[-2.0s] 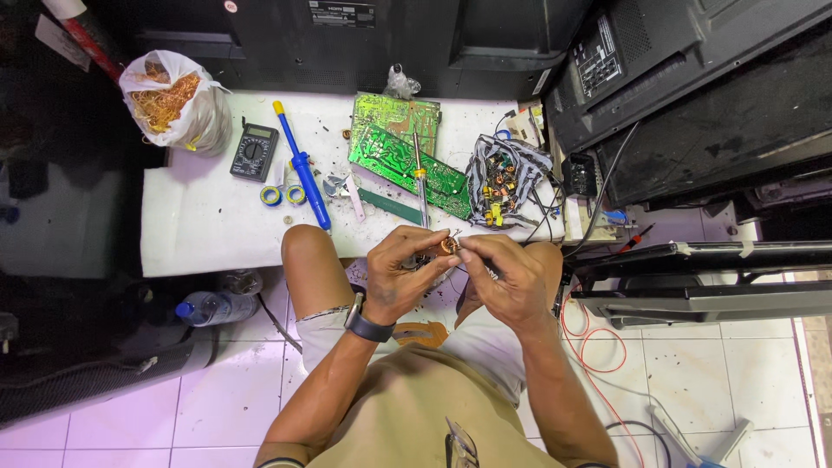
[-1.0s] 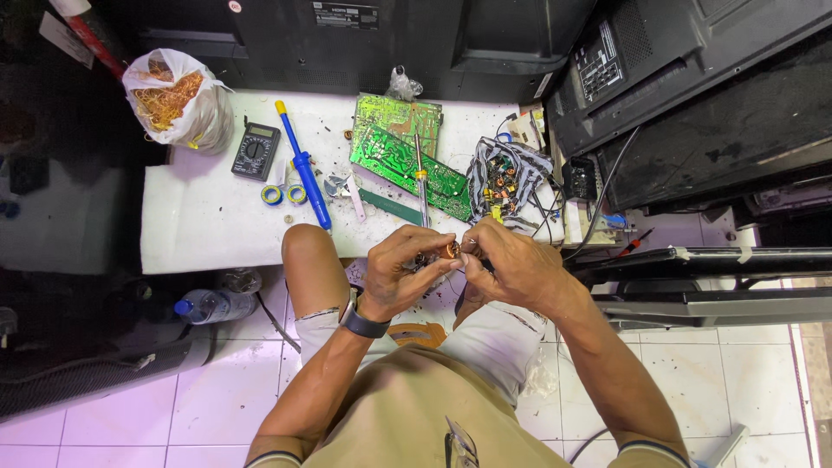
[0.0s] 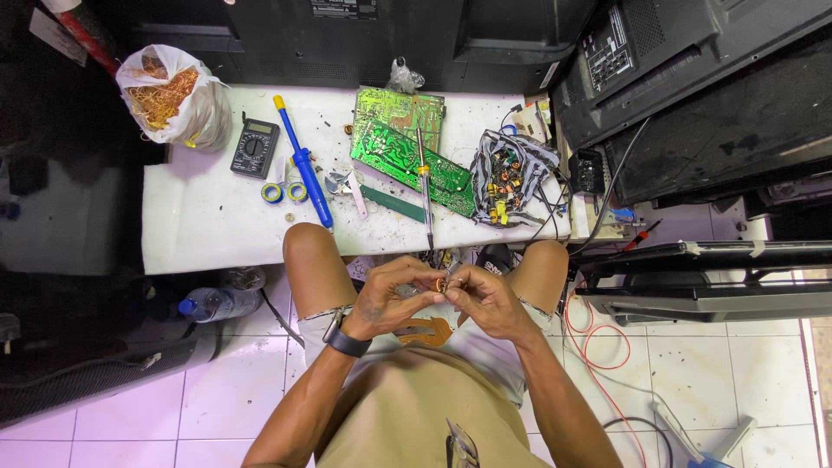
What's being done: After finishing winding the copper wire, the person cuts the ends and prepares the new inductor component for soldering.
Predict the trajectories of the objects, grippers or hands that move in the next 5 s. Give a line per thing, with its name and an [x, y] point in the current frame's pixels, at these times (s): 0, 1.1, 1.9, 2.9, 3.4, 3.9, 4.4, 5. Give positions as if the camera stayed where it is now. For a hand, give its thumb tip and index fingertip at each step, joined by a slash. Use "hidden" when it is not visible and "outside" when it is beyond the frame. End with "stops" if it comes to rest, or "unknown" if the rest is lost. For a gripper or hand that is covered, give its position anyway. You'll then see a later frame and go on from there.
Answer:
small copper-wound toroidal inductor: [441, 285] [450, 273] [463, 284] [450, 267] [460, 259] [462, 263] [465, 274] [459, 270]
left hand: [442, 295]/[444, 273] [451, 283]/[457, 261] [458, 293]/[464, 269] [452, 280]/[454, 252] [461, 274]/[454, 241] [459, 275]/[448, 267] [455, 280]/[458, 262] [454, 275]/[457, 265]
right hand: [447, 293]/[449, 298] [456, 290]/[464, 300] [478, 294]/[485, 318] [469, 276]/[469, 276] [476, 260]/[472, 260] [474, 267]/[470, 261] [475, 267]/[468, 268] [471, 273]/[465, 273]

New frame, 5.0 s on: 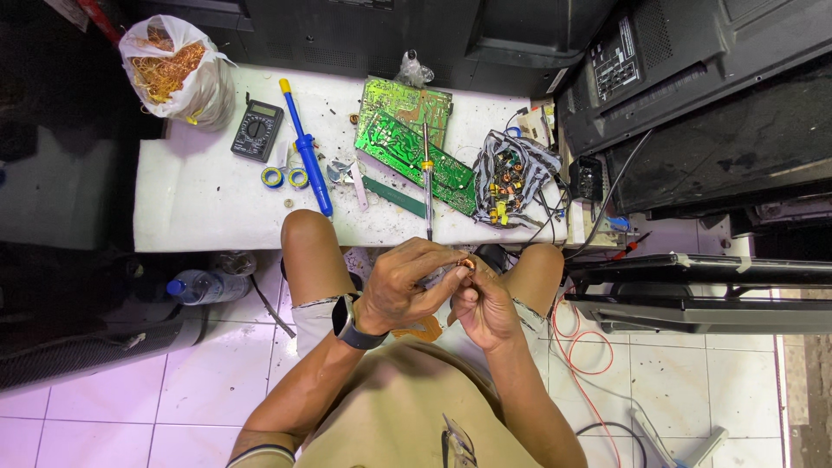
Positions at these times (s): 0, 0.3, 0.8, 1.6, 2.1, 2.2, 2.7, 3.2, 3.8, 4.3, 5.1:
small copper-wound toroidal inductor: [465, 264] [467, 263] [460, 265] [453, 273] [438, 286] [443, 291] [445, 274] [446, 266] [436, 235] [425, 230] [453, 246]
left hand: [464, 267]/[468, 258] [461, 264]/[466, 257] [475, 283]/[474, 251] [449, 280]/[461, 242] [452, 309]/[440, 284] [452, 312]/[437, 288] [449, 295]/[458, 276] [445, 281]/[449, 252] [432, 248]/[436, 228] [417, 235]/[430, 220] [447, 255]/[454, 232]
right hand: [474, 268]/[468, 269] [474, 268]/[468, 271] [471, 267]/[462, 267] [461, 290]/[459, 283] [453, 300]/[452, 306] [452, 300]/[453, 310] [461, 282]/[466, 295] [464, 275]/[464, 270] [486, 273]/[481, 273] [498, 275]/[490, 269] [458, 266]/[458, 257]

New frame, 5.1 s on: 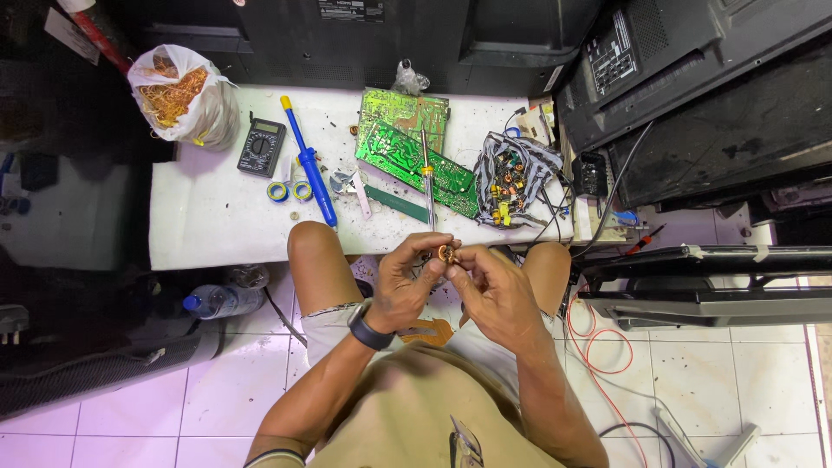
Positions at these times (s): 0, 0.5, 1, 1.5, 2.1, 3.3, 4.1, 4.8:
small copper-wound toroidal inductor: [445, 252] [439, 261] [447, 241] [437, 239] [444, 246] [447, 260] [447, 260] [459, 274]
left hand: [440, 262]/[446, 239] [444, 274]/[447, 246] [440, 243]/[450, 225] [423, 237]/[444, 230] [432, 244]/[451, 240] [457, 275]/[445, 249] [458, 269]/[443, 247] [459, 283]/[463, 261]
right hand: [450, 272]/[451, 263] [455, 272]/[446, 272] [463, 257]/[460, 250] [461, 265]/[469, 252] [456, 257]/[469, 259] [456, 268]/[462, 265] [458, 264]/[453, 260] [463, 278]/[462, 270]

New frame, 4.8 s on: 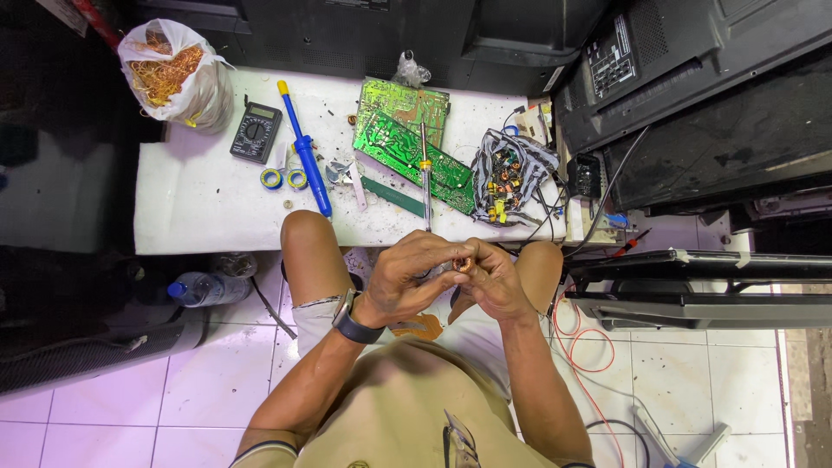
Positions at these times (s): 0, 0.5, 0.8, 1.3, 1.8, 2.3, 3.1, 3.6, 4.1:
small copper-wound toroidal inductor: [463, 264] [472, 283] [466, 283] [462, 273] [463, 263] [464, 261] [458, 257] stops
left hand: [465, 273]/[472, 251] [470, 295]/[481, 276] [468, 289]/[475, 273] [461, 282]/[463, 262] [469, 275]/[463, 252] [459, 270]/[462, 253] [455, 264]/[445, 242] stops
right hand: [465, 270]/[464, 261] [470, 285]/[478, 284] [472, 273]/[475, 273] [468, 273]/[466, 269] [470, 272]/[467, 266] [482, 266]/[477, 263] [473, 260]/[469, 257] [464, 256]/[462, 253] [457, 263]/[456, 259]

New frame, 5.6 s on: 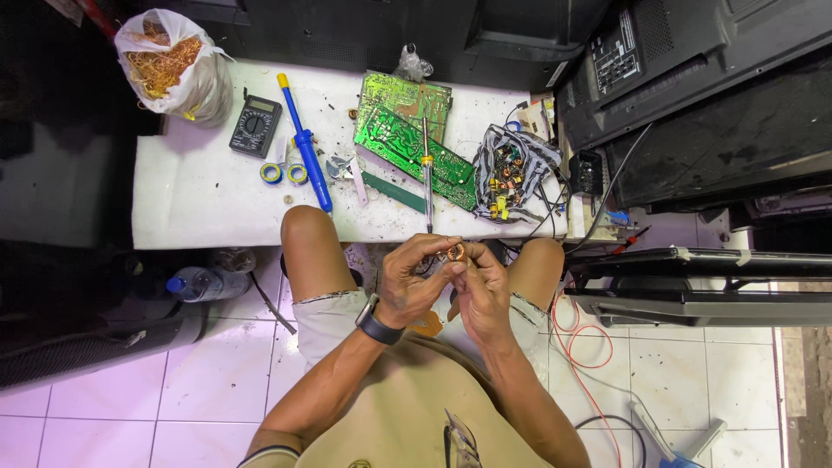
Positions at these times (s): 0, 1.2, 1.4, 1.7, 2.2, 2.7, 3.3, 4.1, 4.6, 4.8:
small copper-wound toroidal inductor: [455, 251] [452, 245] [456, 236] [462, 242] [468, 249] [460, 242] [449, 234] [460, 241] stops
right hand: [464, 257]/[461, 256] [465, 264]/[459, 253] [470, 257]/[465, 248] [473, 255]/[470, 252] [470, 255]/[470, 249] [465, 255]/[466, 252] [463, 258]/[461, 252] [467, 250]/[466, 241] [474, 245]/[477, 243] [484, 237]/[500, 223]

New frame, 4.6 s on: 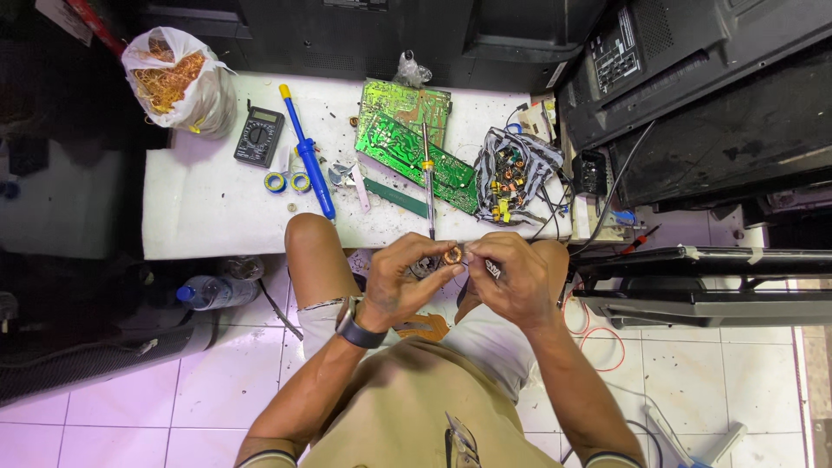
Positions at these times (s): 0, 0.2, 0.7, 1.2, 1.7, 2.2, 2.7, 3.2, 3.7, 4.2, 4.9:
small copper-wound toroidal inductor: [452, 255] [457, 253] [464, 268] [455, 272] [451, 255] [454, 260] [455, 254] [453, 248] [429, 233] [447, 247] [452, 256]
left hand: [455, 266]/[453, 245] [459, 265]/[456, 243] [465, 279]/[469, 257] [453, 277]/[460, 258] [448, 262]/[454, 246] [456, 265]/[459, 250] [453, 261]/[458, 243] [453, 256]/[459, 239] [429, 242]/[429, 220] [444, 255]/[453, 227] [448, 255]/[462, 241]
right hand: [468, 251]/[472, 249] [480, 243]/[496, 228] [497, 275]/[506, 250] [473, 284]/[469, 291] [471, 267]/[474, 264] [464, 262]/[465, 260] [472, 261]/[475, 260] [491, 262]/[487, 263] [481, 268]/[500, 251] [462, 263]/[456, 281] [460, 271]/[473, 306]

